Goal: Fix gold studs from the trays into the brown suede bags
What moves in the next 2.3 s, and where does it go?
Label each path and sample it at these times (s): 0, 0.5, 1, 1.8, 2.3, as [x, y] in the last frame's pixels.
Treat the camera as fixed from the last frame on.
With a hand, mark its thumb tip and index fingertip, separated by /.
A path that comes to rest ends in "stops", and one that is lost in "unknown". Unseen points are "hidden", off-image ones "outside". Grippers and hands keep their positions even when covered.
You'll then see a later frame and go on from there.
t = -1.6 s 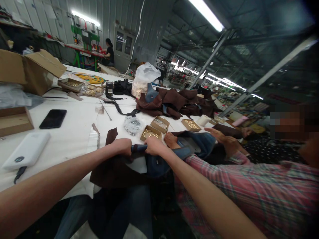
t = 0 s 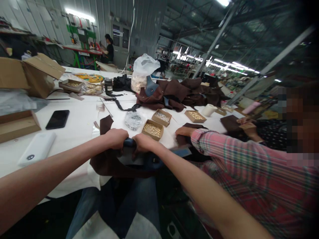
brown suede bag with blue lining: [127, 158] [128, 146] [126, 144] [131, 146] [133, 147]
left hand: [122, 152]/[124, 141] [121, 139]/[122, 134] [134, 149]/[137, 151] [131, 157]/[130, 159] [136, 157]/[144, 148]
right hand: [133, 158]/[133, 145] [138, 147]/[139, 140] unknown

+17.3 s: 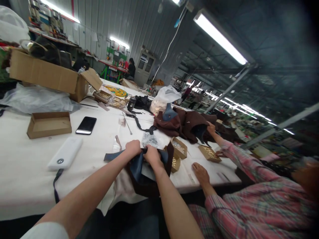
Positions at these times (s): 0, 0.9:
left hand: [142, 149]/[138, 146] [134, 156]/[139, 157]

